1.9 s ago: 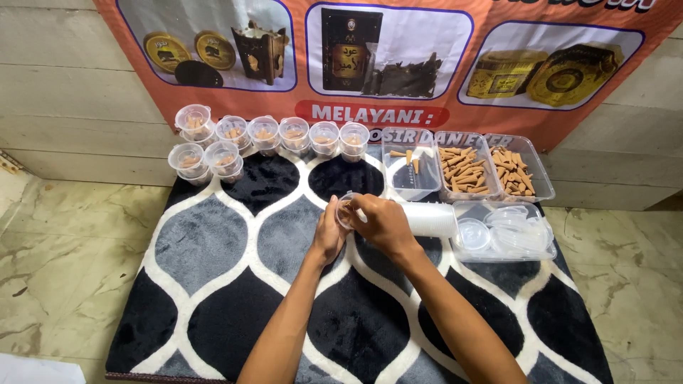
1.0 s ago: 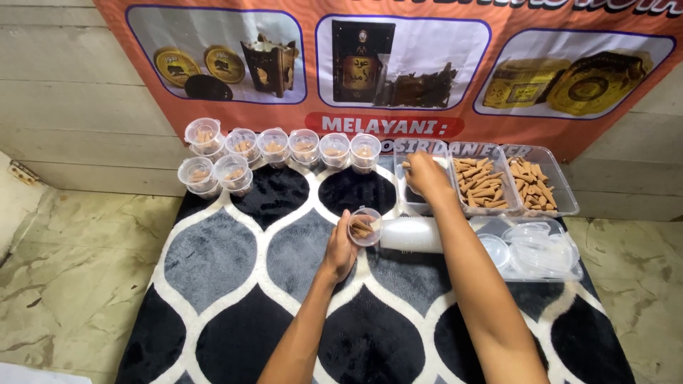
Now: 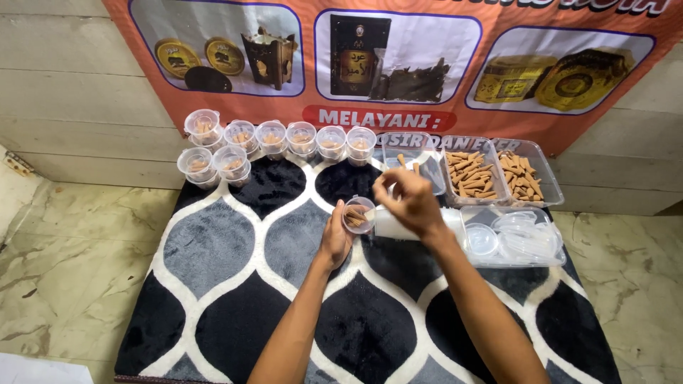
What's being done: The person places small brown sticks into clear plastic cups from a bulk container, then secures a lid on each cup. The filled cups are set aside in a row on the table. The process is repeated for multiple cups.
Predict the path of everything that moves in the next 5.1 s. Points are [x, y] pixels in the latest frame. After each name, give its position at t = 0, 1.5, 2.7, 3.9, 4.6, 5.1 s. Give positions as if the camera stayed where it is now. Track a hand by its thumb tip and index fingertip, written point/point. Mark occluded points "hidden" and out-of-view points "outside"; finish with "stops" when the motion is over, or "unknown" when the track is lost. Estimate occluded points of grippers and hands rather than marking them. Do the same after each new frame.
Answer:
brown incense cone: [401, 160] hidden [358, 214] hidden hidden hidden
brown incense cone: [416, 169] [416, 169] [416, 169] hidden [404, 161] [357, 211]
right hand: [375, 188]/[379, 184] [399, 168]/[401, 166] [361, 217]/[364, 210] [413, 168]/[411, 169] [401, 161]/[403, 151] [366, 212]/[378, 173]

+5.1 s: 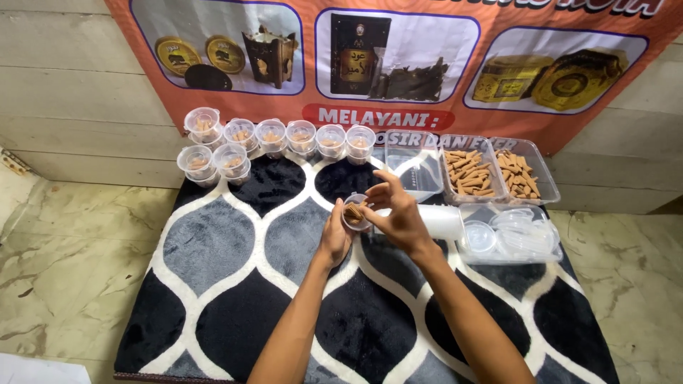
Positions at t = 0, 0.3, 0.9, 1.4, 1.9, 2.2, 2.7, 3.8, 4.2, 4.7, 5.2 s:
clear plastic cup: [356, 213] [356, 213] [352, 214] [354, 214] [354, 215] [352, 214] [343, 215] [332, 221] [331, 222] [335, 214] [335, 216]
clear round plastic lid: hidden hidden hidden hidden [479, 227] [435, 216] [345, 209] [335, 218] [334, 220] [335, 210] [336, 212]
left hand: [339, 198]/[366, 205] [336, 199]/[363, 206] [333, 202]/[358, 208] [334, 202]/[360, 209] [334, 202]/[360, 209] [332, 202]/[357, 206] [331, 203]/[346, 199] [323, 204]/[339, 211] [324, 204]/[339, 211] [333, 202]/[334, 204] [340, 204]/[337, 200]
right hand: [366, 211]/[378, 172] [355, 216]/[362, 187] [471, 230]/[475, 220] [468, 236]/[477, 224] [478, 227]/[479, 222] [437, 215]/[439, 211] [332, 225]/[355, 225] [328, 238]/[333, 224] [329, 238]/[332, 224] [334, 229]/[332, 216] [339, 221]/[343, 195]

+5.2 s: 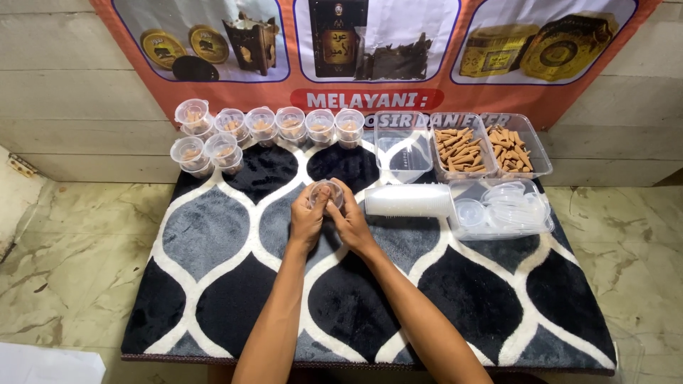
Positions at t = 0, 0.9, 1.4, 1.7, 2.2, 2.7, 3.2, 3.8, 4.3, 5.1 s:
left hand: [328, 186]/[326, 183] [315, 188]/[331, 190] [314, 184]/[331, 188] [318, 185]/[332, 193] [311, 186]/[329, 192] stops
right hand: [330, 203]/[333, 178] [333, 195]/[324, 186] [339, 194]/[333, 181] [337, 191]/[329, 182] [329, 198]/[328, 180] [327, 203]/[330, 185] stops

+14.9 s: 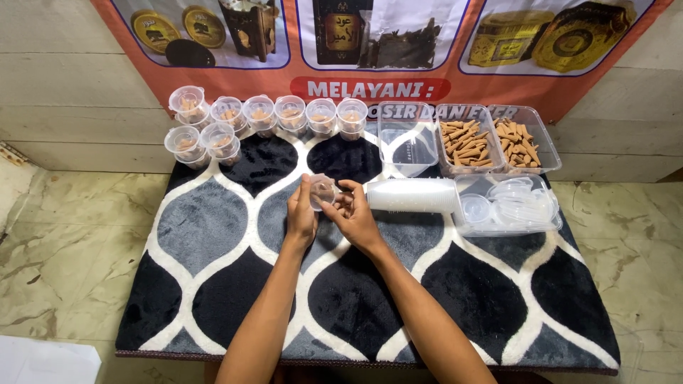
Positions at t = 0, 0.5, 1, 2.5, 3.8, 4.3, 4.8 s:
right hand: [323, 206]/[339, 183] [332, 194]/[333, 177] stops

